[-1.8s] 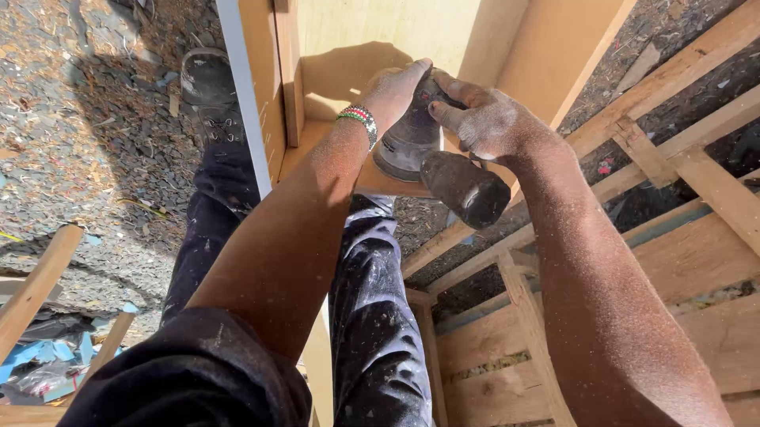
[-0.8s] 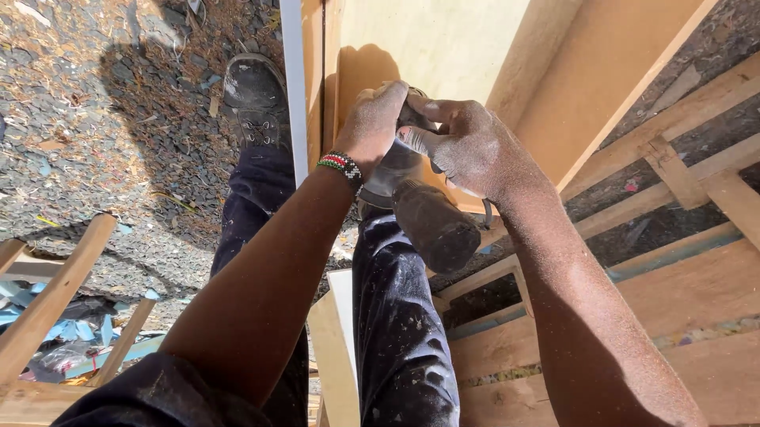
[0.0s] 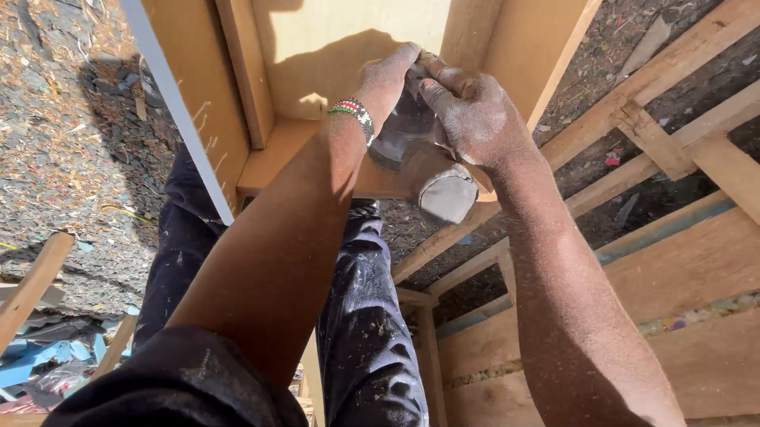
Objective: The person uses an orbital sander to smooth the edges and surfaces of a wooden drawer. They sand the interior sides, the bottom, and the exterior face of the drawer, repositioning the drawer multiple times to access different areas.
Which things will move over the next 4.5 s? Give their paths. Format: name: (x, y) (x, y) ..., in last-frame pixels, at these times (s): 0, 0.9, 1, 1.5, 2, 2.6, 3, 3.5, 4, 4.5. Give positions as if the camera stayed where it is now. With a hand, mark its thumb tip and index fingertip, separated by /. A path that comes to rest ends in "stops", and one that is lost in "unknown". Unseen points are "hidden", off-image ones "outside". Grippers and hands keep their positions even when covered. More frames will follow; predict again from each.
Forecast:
blue and grey orbital sander: (416, 130) (465, 161) (466, 174) (327, 188) (333, 197) (268, 142) (244, 7) (238, 91) (230, 97) outside
wooden drawer with white front: (362, 47) (362, 47) (362, 47) (362, 47) outside outside outside outside outside outside
left hand: (418, 49)/(422, 74) (445, 104)/(471, 72) (462, 123)/(475, 94) (313, 81)/(327, 108) (202, 127)/(235, 121) outside outside/(154, 17) outside/(166, 17) outside/(157, 30) outside/(148, 15)
right hand: (423, 84)/(402, 63) (480, 119)/(472, 95) (461, 139)/(485, 117) (279, 164)/(312, 82) (322, 182)/(354, 151) (302, 107)/(321, 112) outside (276, 48)/(306, 57) (268, 75)/(300, 74) outside

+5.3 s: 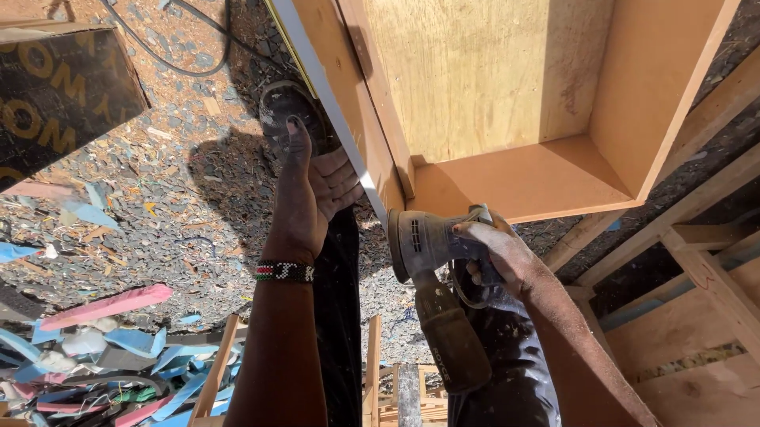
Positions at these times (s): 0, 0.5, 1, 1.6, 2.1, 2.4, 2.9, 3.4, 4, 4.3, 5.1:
blue and grey orbital sander: (435, 247) (433, 213) (428, 189) (425, 167) (440, 235) (431, 211) (428, 199) (434, 264) (430, 267) (432, 272) (428, 233)
wooden drawer with white front: (493, 77) (491, 53) (478, 45) (468, 4) outside (487, 14) (480, 49) (492, 85) (497, 99) (491, 95) (497, 82)
left hand: (291, 128)/(353, 144) (291, 131)/(354, 136) (290, 140)/(350, 143) (276, 144)/(356, 146) (279, 151)/(351, 145) (267, 142)/(352, 148) (263, 138)/(338, 134) (315, 151)/(364, 165) (324, 148)/(381, 176) (326, 149)/(384, 172) (334, 150)/(382, 174)
right hand: (452, 231)/(460, 225) (454, 193)/(464, 185) (452, 171)/(461, 160) (450, 144)/(464, 131) (465, 215)/(464, 216) (452, 190)/(462, 182) (448, 180)/(460, 177) (452, 251)/(461, 246) (451, 256)/(459, 248) (451, 262)/(460, 256) (448, 217)/(453, 206)

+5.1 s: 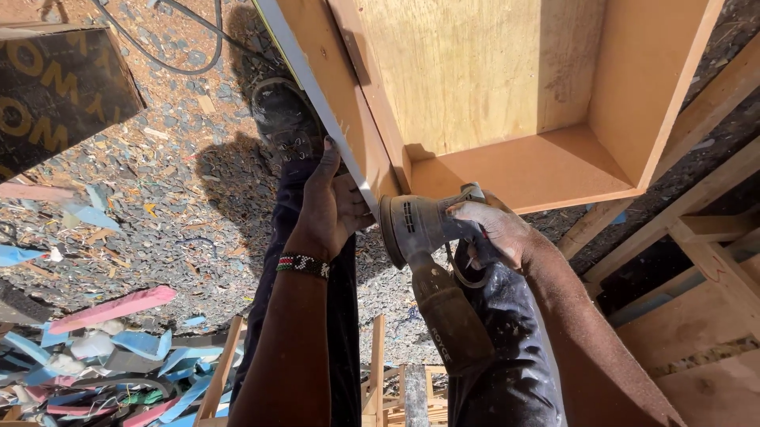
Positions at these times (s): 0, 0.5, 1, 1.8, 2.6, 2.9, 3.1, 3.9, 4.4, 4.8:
blue and grey orbital sander: (427, 230) (420, 205) (382, 76) (393, 113) outside outside outside outside outside outside
wooden drawer with white front: (493, 74) (486, 32) outside outside outside outside outside outside outside outside
left hand: (330, 147)/(380, 171) (298, 112)/(329, 112) (260, 79)/(318, 85) (120, 16)/(255, 8) (114, 36)/outside (116, 27)/outside (111, 6)/outside outside outside outside
right hand: (447, 213)/(454, 203) (440, 194)/(453, 174) (419, 52)/(438, 24) (428, 104)/(445, 71) outside outside outside outside outside outside

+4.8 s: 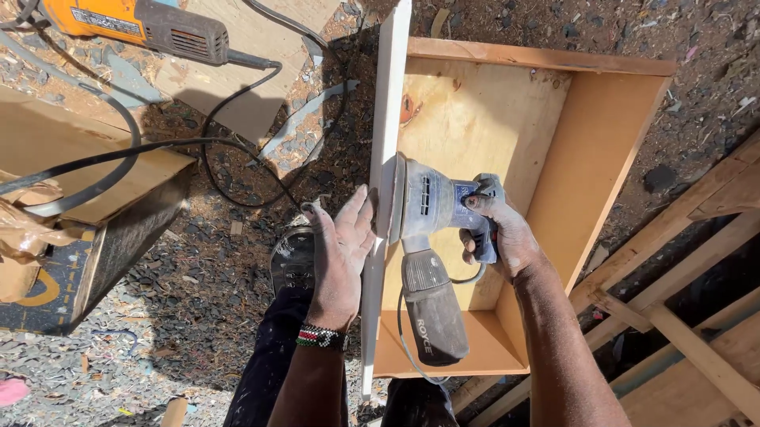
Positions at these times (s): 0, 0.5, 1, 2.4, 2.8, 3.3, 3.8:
blue and grey orbital sander: (435, 209) (467, 92) (462, 109) (397, 328) (398, 251) (393, 305) (387, 301)
wooden drawer with white front: (487, 202) (469, 209) (441, 210) (478, 236) (483, 236) (470, 235) (465, 235)
left hand: (309, 209)/(363, 181) (320, 208)/(372, 186) (311, 223)/(371, 189) (343, 255)/(357, 250) (352, 252)/(362, 248) (348, 244)/(351, 247) (354, 246)/(344, 247)
right hand: (467, 203)/(469, 191) (512, 74)/(503, 84) (508, 98)/(486, 101) (419, 319)/(419, 305) (424, 247)/(425, 235) (415, 302)/(416, 290) (410, 300)/(412, 285)

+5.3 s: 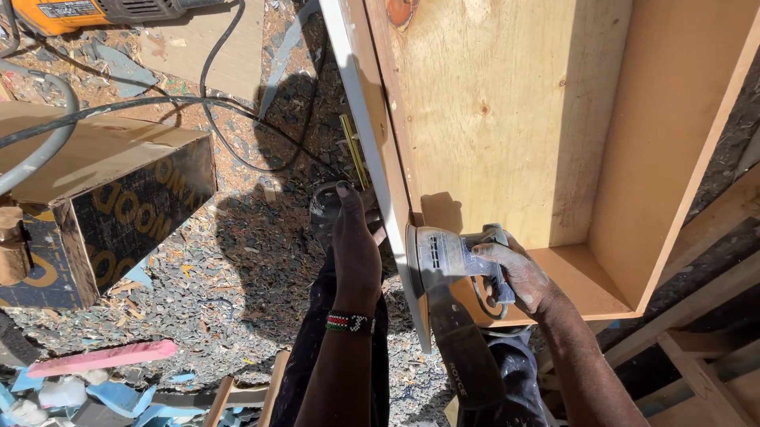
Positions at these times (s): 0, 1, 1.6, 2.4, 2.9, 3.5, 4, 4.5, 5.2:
blue and grey orbital sander: (449, 261) (641, 375) (689, 350) (734, 229) (697, 300) (703, 278) (701, 288) (702, 288) (702, 282)
wooden drawer with white front: (517, 130) (522, 184) (493, 172) (507, 187) (520, 217) stops
left hand: (342, 184)/(375, 180) (549, 315)/(548, 299) (566, 305)/(554, 297) (594, 316)/(553, 294) (695, 374)/(667, 377) (692, 383)/(670, 366) (685, 387)/(665, 378) stops
right hand: (474, 251)/(477, 237) (653, 400)/(710, 411) (696, 357)/(728, 367) (759, 227)/outside (745, 294)/(747, 302) outside/(759, 279) outside outside outside

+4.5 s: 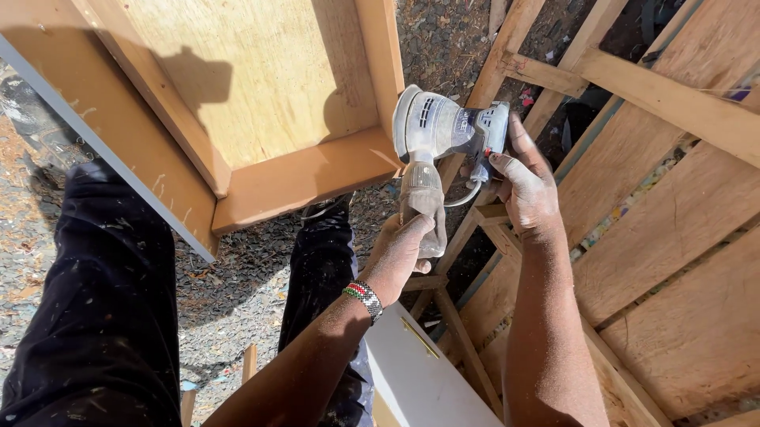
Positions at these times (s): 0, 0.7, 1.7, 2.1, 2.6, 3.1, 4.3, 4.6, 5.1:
blue and grey orbital sander: (442, 130) (442, 125) (442, 83) (393, 15) (417, 188) (351, 30) (404, 41) (405, 63) outside
left hand: (435, 222)/(428, 226) (437, 219)/(430, 223) (433, 160)/(432, 178) (324, 120)/(334, 125) (339, 193)/(325, 207) (237, 45)/(240, 77) (311, 119)/(298, 126) (323, 132)/(292, 132) (199, 20)/(164, 11)
right hand: (493, 158)/(510, 114) (499, 131)/(514, 107) (504, 61)/(501, 57) outside (425, 188)/(456, 199) (299, 6)/(385, 21) (417, 31)/(466, 36) (429, 59)/(474, 75) outside/(404, 7)

